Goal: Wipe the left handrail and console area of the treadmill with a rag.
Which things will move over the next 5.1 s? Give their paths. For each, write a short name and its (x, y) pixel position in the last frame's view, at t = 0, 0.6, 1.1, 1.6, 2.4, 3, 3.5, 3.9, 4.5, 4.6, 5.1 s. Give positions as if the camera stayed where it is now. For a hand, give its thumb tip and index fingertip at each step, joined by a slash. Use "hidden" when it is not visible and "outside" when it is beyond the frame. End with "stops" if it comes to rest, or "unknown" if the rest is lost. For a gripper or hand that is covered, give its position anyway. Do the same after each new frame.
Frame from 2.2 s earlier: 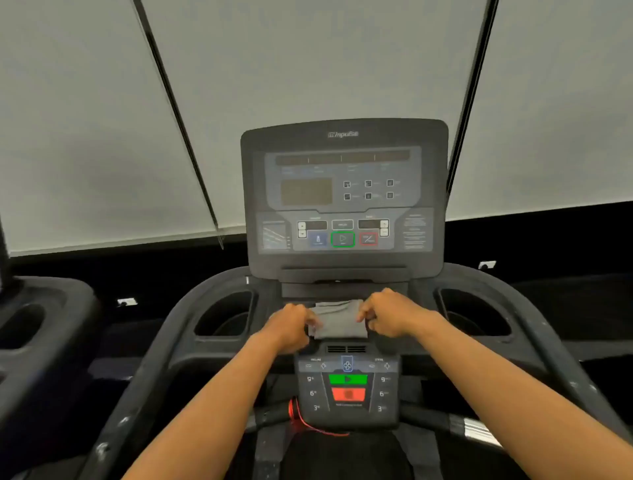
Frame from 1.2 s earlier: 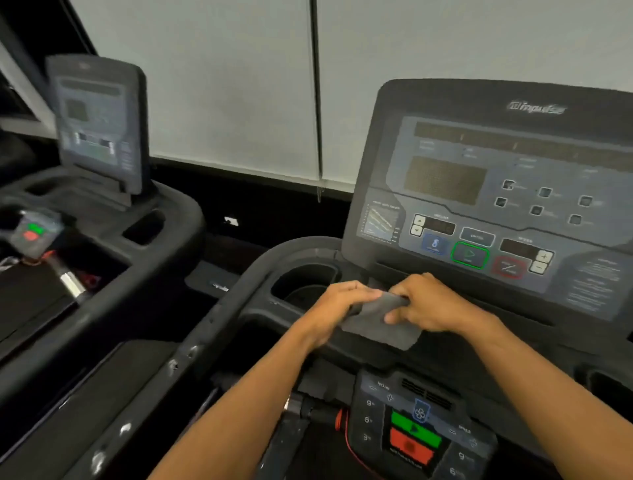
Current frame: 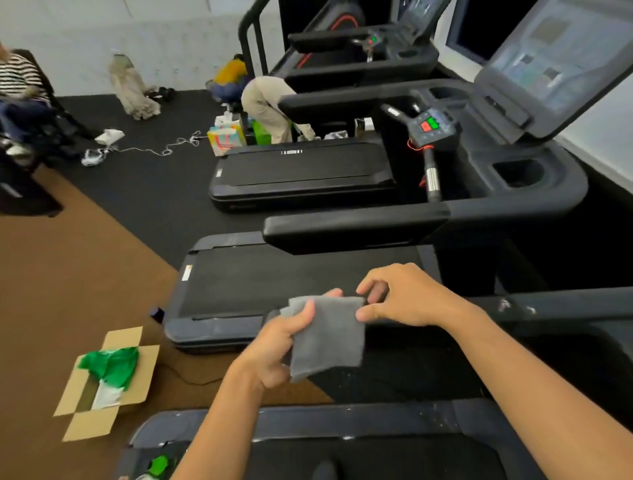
grey rag: (326, 335) (299, 308) (285, 311) (326, 311) (358, 298) (356, 309) (417, 307) (472, 300) (438, 294) (450, 305) (526, 296)
left hand: (318, 303)/(335, 296) (312, 312)/(295, 276) (312, 300)/(312, 314) (357, 296)/(357, 297) (374, 281)/(361, 271) (383, 300)/(380, 290) (457, 297)/(450, 289) (510, 285)/(504, 277) (446, 283)/(450, 269) (459, 293)/(459, 276) (545, 291)/(534, 274)
right hand: (357, 317)/(358, 297) (383, 286)/(381, 284) (420, 297)/(417, 300) (446, 308)/(437, 301) (459, 317)/(451, 309) (496, 314)/(493, 305) (538, 319)/(537, 304) (580, 324)/(577, 308) (585, 321)/(584, 305) (591, 325)/(590, 311) outside

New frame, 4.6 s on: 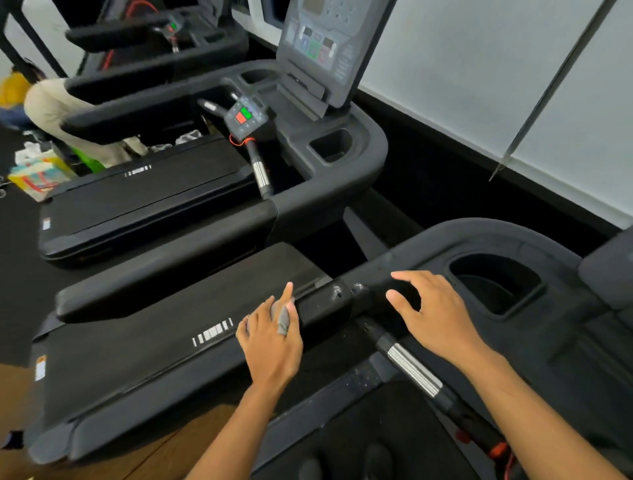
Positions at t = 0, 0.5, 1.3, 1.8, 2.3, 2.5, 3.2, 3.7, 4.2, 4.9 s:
grey rag: (283, 320) (353, 275) (415, 214) (375, 263) (456, 222) (492, 218) (546, 284) (532, 327) (486, 252) (502, 249)
left hand: (286, 305)/(286, 284) (363, 266)/(355, 250) (400, 187)/(407, 180) (387, 263)/(381, 247) (473, 228)/(463, 213) (508, 224)/(499, 208) (580, 296)/(568, 268) (545, 346)/(544, 321) (501, 226)/(480, 242) (487, 258)/(503, 252)
right hand: (393, 292)/(394, 275) (429, 279)/(428, 264) (491, 262)/(488, 250) (461, 271)/(461, 256) (525, 291)/(533, 280) (539, 301)/(548, 294) (576, 335)/(578, 326) (582, 358)/(578, 346) (575, 350)/(579, 339) (544, 310)/(551, 303)

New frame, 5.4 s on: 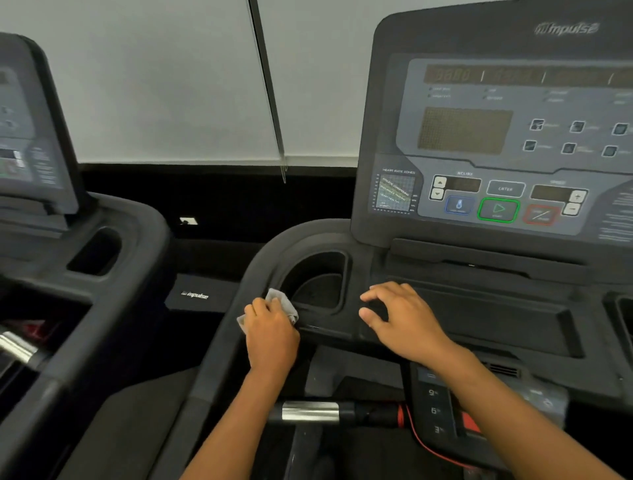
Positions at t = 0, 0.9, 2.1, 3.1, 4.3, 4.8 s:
grey rag: (273, 307) (269, 300) hidden hidden (335, 302) (272, 306)
left hand: (279, 339)/(273, 320) (264, 278)/(265, 278) (321, 292)/(326, 283) (320, 286)/(326, 275) (321, 291)/(322, 287) (260, 328)/(274, 307)
right hand: (363, 309)/(363, 295) (384, 328)/(381, 308) (358, 281)/(358, 270) (348, 284)/(349, 272) (348, 292)/(350, 281) (359, 305)/(359, 293)

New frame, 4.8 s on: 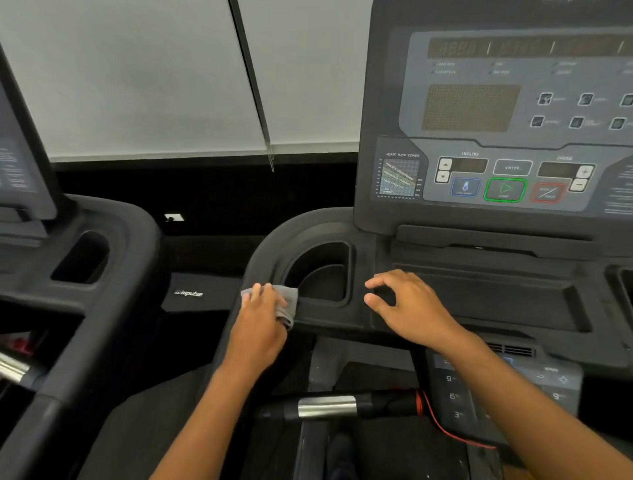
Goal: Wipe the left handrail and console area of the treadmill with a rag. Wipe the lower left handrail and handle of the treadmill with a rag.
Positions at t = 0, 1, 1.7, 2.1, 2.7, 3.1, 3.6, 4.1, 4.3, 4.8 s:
grey rag: (277, 302) (335, 338) (266, 334) (232, 435) outside outside (253, 453) (271, 406) (263, 417) (266, 430)
left hand: (267, 326)/(279, 302) (354, 348)/(359, 338) (273, 367)/(273, 349) outside/(245, 445) outside outside outside/(244, 445) (293, 435)/(266, 410) (281, 430)/(274, 419) (268, 422)/(287, 421)
right hand: (368, 295)/(367, 283) (406, 370)/(395, 350) (338, 400)/(333, 380) (301, 460)/(297, 442) outside outside outside/(333, 467) (326, 447)/(320, 437) (317, 441)/(314, 420) (320, 432)/(314, 414)

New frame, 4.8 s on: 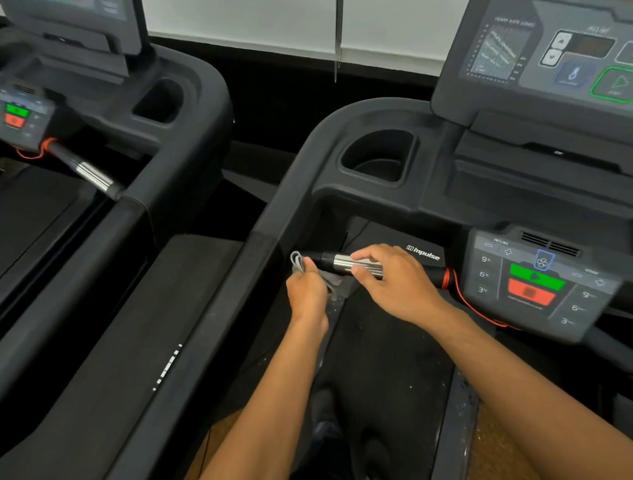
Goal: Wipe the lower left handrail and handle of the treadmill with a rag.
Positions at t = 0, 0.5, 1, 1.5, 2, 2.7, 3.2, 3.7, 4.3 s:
grey rag: (304, 267) (335, 250) (349, 296) (405, 265) (442, 256) (429, 288) (430, 277) (180, 296) (183, 326)
left hand: (308, 260)/(322, 267) (345, 253)/(345, 249) (329, 283)/(347, 282) (400, 255)/(404, 256) (442, 257)/(425, 264) (408, 279)/(424, 278) (449, 298)/(436, 276) (156, 279)/(175, 277) (190, 320)/(204, 325)
right hand: (355, 267)/(352, 256) (382, 266)/(380, 253) (426, 256)/(422, 244) (459, 249)/(452, 236) (484, 250)/(474, 241) (459, 274)/(451, 264) (442, 249)/(426, 244) (296, 247)/(290, 237) (243, 252)/(243, 246)

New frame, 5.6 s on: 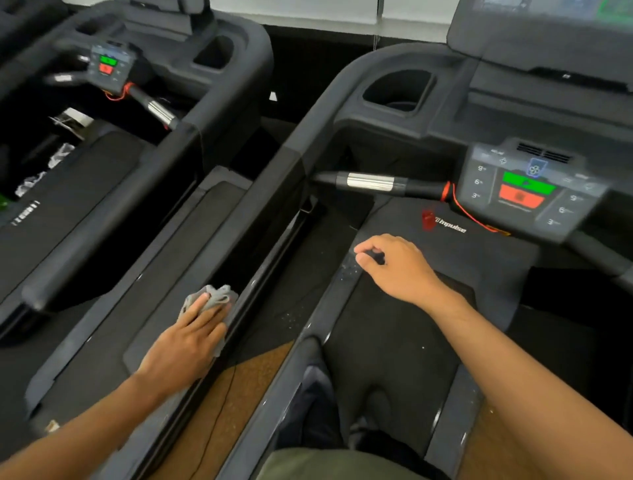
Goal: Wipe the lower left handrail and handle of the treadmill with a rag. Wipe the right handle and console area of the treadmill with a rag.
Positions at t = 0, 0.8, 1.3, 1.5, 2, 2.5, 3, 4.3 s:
grey rag: (210, 302) (305, 184) (284, 229) (246, 281) (236, 354) (349, 220) (405, 219) (613, 253)
left hand: (201, 356)/(216, 332) (304, 207)/(327, 200) (267, 256)/(290, 234) (242, 306)/(250, 285) (235, 355)/(225, 336) (347, 200)/(343, 210) (413, 195)/(419, 204) (611, 230)/(604, 210)
right hand: (361, 255)/(356, 252) (382, 252)/(378, 247) (375, 261)/(371, 258) (364, 266)/(360, 262) (349, 263)/(344, 260) (379, 233)/(390, 201) (402, 212)/(418, 201) outside

